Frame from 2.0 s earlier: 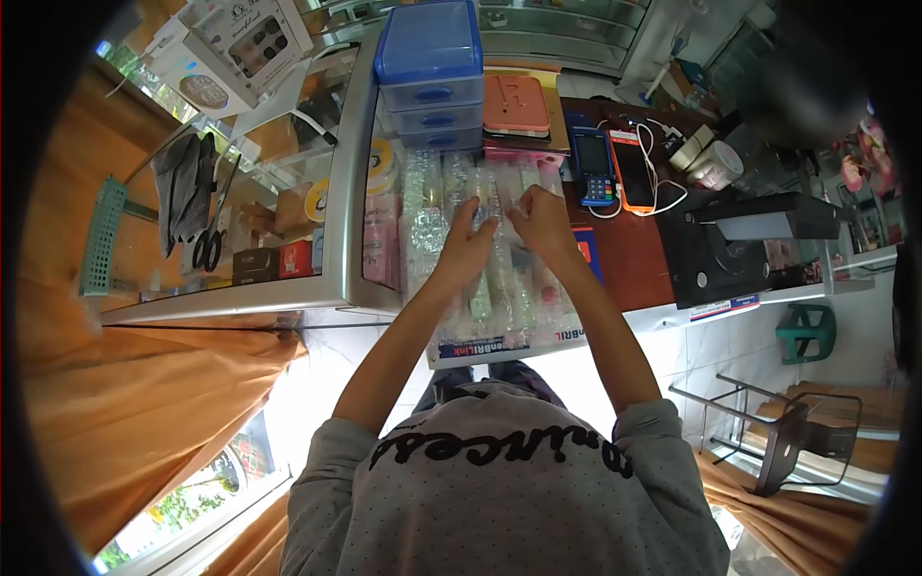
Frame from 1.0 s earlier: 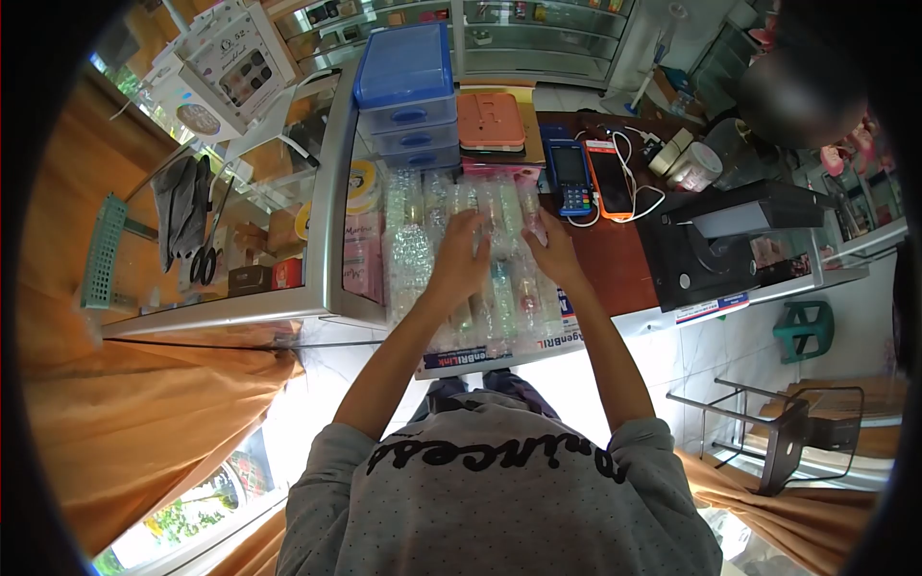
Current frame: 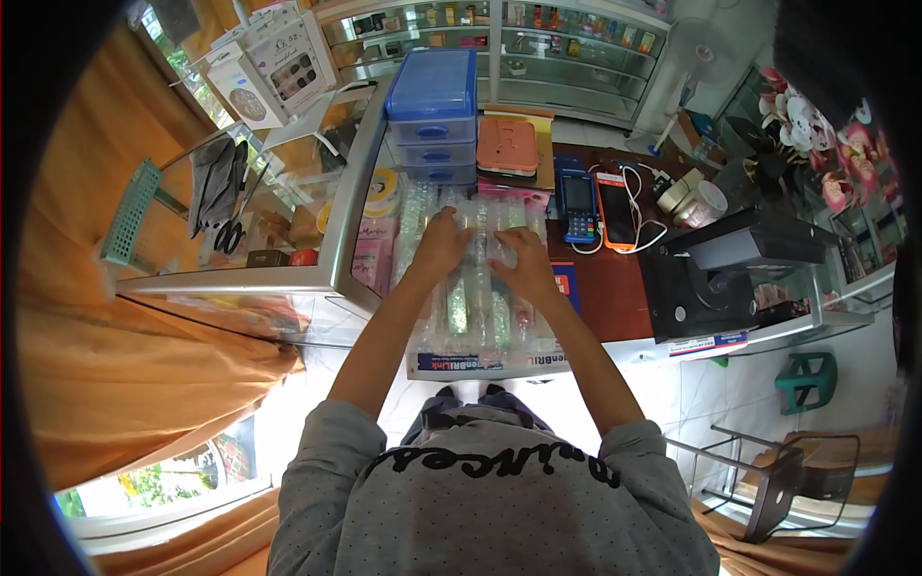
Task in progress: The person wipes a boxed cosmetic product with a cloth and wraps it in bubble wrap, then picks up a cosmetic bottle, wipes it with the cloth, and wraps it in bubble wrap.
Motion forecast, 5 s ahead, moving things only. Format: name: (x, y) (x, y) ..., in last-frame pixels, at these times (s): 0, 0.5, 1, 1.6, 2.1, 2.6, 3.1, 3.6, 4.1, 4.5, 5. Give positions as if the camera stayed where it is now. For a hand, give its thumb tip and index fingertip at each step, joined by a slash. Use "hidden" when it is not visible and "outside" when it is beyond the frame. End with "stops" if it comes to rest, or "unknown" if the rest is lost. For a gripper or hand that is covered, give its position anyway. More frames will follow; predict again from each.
clear bubble wrap sheet: hidden hidden hidden (107, 271) (107, 271) (107, 271) (107, 271) (104, 261) (86, 258) (91, 245) (160, 220)
left hand: (468, 231)/(454, 213) (456, 286)/(434, 244) (336, 372)/(336, 318) (193, 361)/(175, 323) (118, 352)/(111, 331) (85, 307)/(82, 295) (95, 261)/(85, 264) (102, 261)/(103, 261) (72, 271)/(83, 258) (82, 248)/(87, 236) (140, 233)/(142, 211)
right hand: (495, 260)/(499, 235) (463, 292)/(490, 239) (355, 353)/(372, 318) (199, 357)/(194, 310) (124, 348)/(116, 311) (93, 306)/(87, 286) (96, 255)/(92, 241) (93, 230)/(99, 226) (85, 217)/(89, 219) (89, 199)/(95, 201) (167, 157)/(176, 157)

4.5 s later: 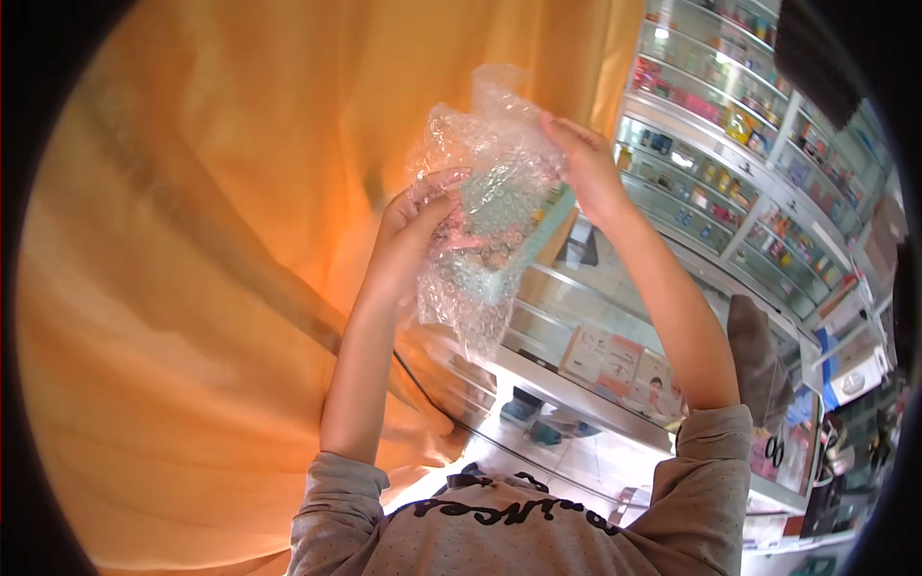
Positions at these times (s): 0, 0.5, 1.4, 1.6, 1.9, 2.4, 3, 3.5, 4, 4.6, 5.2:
grey cloth: (756, 360) (756, 360) (756, 360) (756, 360) (756, 360) (756, 360) (756, 360) (756, 360) (756, 360) (758, 375) (741, 339)
clear bubble wrap sheet: (483, 213) (625, 307) (620, 318) (628, 317) (619, 314) (617, 300) stops
white and green cosmetic box: (556, 175) (556, 175) (556, 175) (556, 175) (556, 175) (556, 175) (557, 178) (558, 171) (626, 215) (685, 280) (677, 308)
left hand: (454, 194)/(465, 174) (611, 310)/(602, 261) (605, 325)/(607, 251) (606, 355)/(618, 293) (623, 316)/(617, 274) (609, 277)/(610, 246) (557, 220)/(557, 195) (537, 209)/(533, 186) (635, 196)/(620, 176) (695, 249)/(703, 274) (688, 278)/(697, 291)
right hand: (541, 117)/(529, 133) (684, 235)/(677, 239) (659, 264)/(668, 252) (638, 290)/(648, 275) (639, 275)/(648, 252) (622, 278)/(631, 254) (565, 173)/(570, 160) (556, 168)/(569, 150) (637, 203)/(654, 190) (734, 338)/(743, 311) (719, 309)/(715, 289)

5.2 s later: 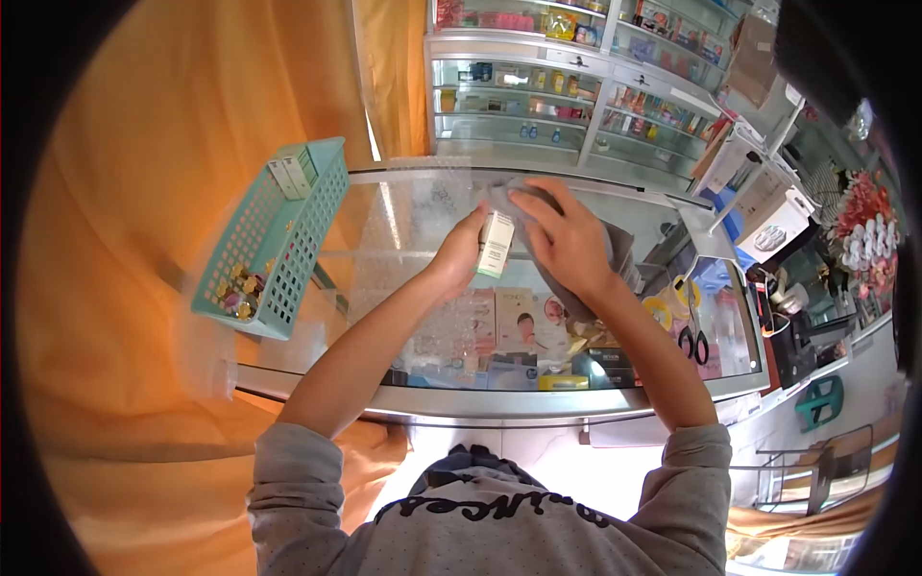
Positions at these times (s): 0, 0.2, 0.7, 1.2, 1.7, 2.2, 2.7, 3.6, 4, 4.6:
grey cloth: (573, 252) (560, 251) (581, 258) (579, 266) (580, 269) (575, 264) (571, 265) (576, 260) (585, 250) (570, 256)
white and green cosmetic box: (496, 242) (484, 216) (506, 227) (497, 217) (501, 215) (501, 221) (498, 223) (512, 248) (523, 237) (505, 221)
left hand: (483, 208)/(508, 214) (471, 196)/(506, 208) (488, 194)/(509, 198) (494, 193)/(503, 195) (496, 204)/(512, 203) (489, 198)/(509, 206) (485, 196)/(512, 208) (499, 199)/(526, 208) (524, 222)/(521, 200) (517, 225)/(512, 194)
right hand: (529, 229)/(511, 210) (512, 269)/(492, 256) (544, 236)/(526, 210) (523, 268)/(506, 256) (527, 262)/(508, 245) (522, 247)/(510, 222) (518, 255)/(497, 237) (536, 243)/(522, 224) (567, 207)/(559, 181) (559, 219)/(539, 200)

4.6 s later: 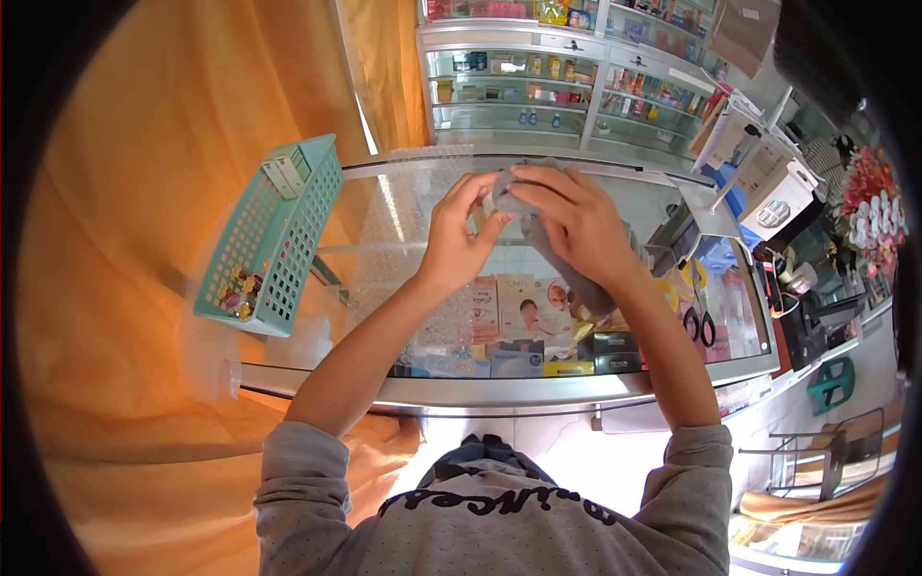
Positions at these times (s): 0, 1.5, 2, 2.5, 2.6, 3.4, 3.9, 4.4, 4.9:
grey cloth: (562, 238) (565, 242) (570, 244) (572, 244) (574, 244) (569, 241) (588, 246) (582, 250) (590, 240)
white and green cosmetic box: (497, 206) (503, 221) (505, 221) (500, 219) (496, 214) (499, 197) (509, 199) (505, 200) (526, 209)
left hand: (509, 209)/(502, 178) (488, 187)/(509, 198) (493, 195)/(506, 191) (500, 194)/(507, 194) (493, 193)/(500, 188) (489, 193)/(501, 190) (492, 195)/(499, 180) (498, 200)/(503, 189) (511, 205)/(511, 184)
right hand: (550, 201)/(528, 182) (534, 209)/(519, 183) (541, 204)/(527, 182) (540, 212)/(532, 185) (539, 215)/(529, 187) (522, 258)/(497, 248) (540, 224)/(526, 207) (537, 233)/(515, 214) (559, 205)/(550, 176)

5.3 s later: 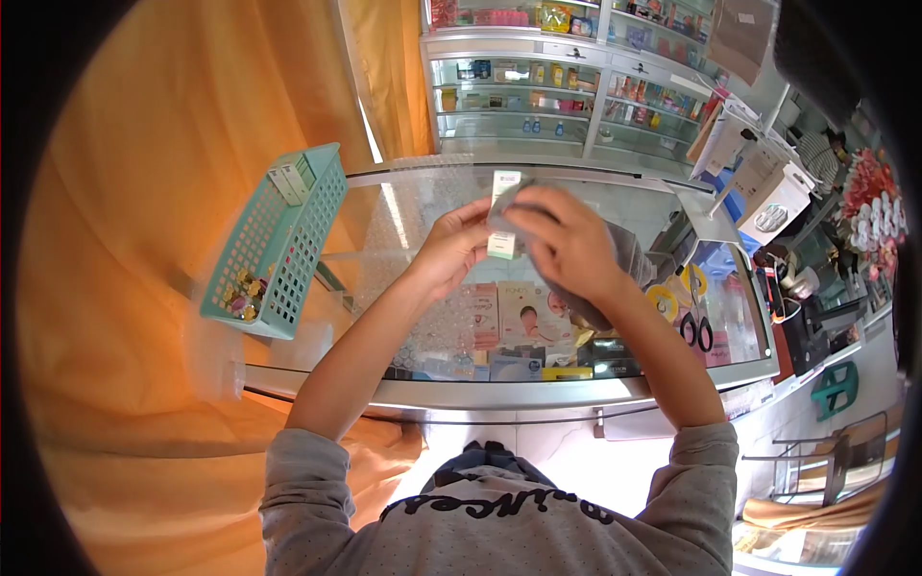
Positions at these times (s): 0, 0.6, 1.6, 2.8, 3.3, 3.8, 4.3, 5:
grey cloth: (573, 252) (585, 252) (577, 249) (566, 238) (566, 238) (570, 255) (580, 244) (613, 242)
white and green cosmetic box: (504, 215) (516, 214) (472, 192) (487, 200) (478, 196) (475, 198) (486, 200) (488, 201)
left hand: (498, 215)/(505, 200) (514, 235)/(509, 197) (465, 190)/(473, 179) (481, 187)/(504, 194) (469, 185)/(495, 190) (471, 183)/(487, 197) (468, 182)/(488, 194) (477, 192)/(481, 202)
right hand: (533, 233)/(515, 215) (561, 200)/(552, 177) (531, 245)/(507, 227) (512, 257)/(486, 236) (517, 251)/(494, 231) (536, 227)/(526, 203) (549, 220)/(533, 192) (568, 214)/(572, 178)

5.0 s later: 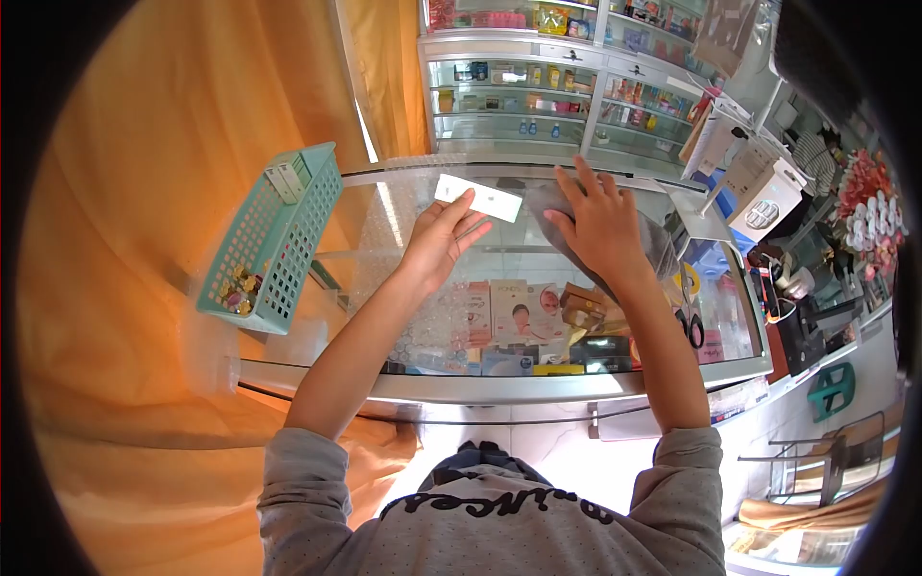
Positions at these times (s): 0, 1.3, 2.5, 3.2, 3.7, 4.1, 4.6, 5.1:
clear bubble wrap sheet: (412, 256) (412, 256) (398, 261) (393, 238) stops
white and green cosmetic box: (478, 199) (438, 232) (408, 284) (405, 285) (405, 287) (409, 284) (402, 279) (403, 291)
left hand: (467, 190)/(472, 200) (402, 210)/(408, 199) (400, 296)/(403, 268) (398, 293)/(392, 271) (393, 301)/(386, 288) (394, 281)/(392, 277) (396, 260)/(398, 262) (380, 237)/(402, 250)
right hand: (558, 211)/(561, 177) (453, 247)/(457, 221) (427, 316)/(417, 283) (436, 307)/(433, 301) (427, 302)/(425, 288) (439, 275)/(427, 266) (429, 296)/(411, 284) (430, 304)/(407, 282)

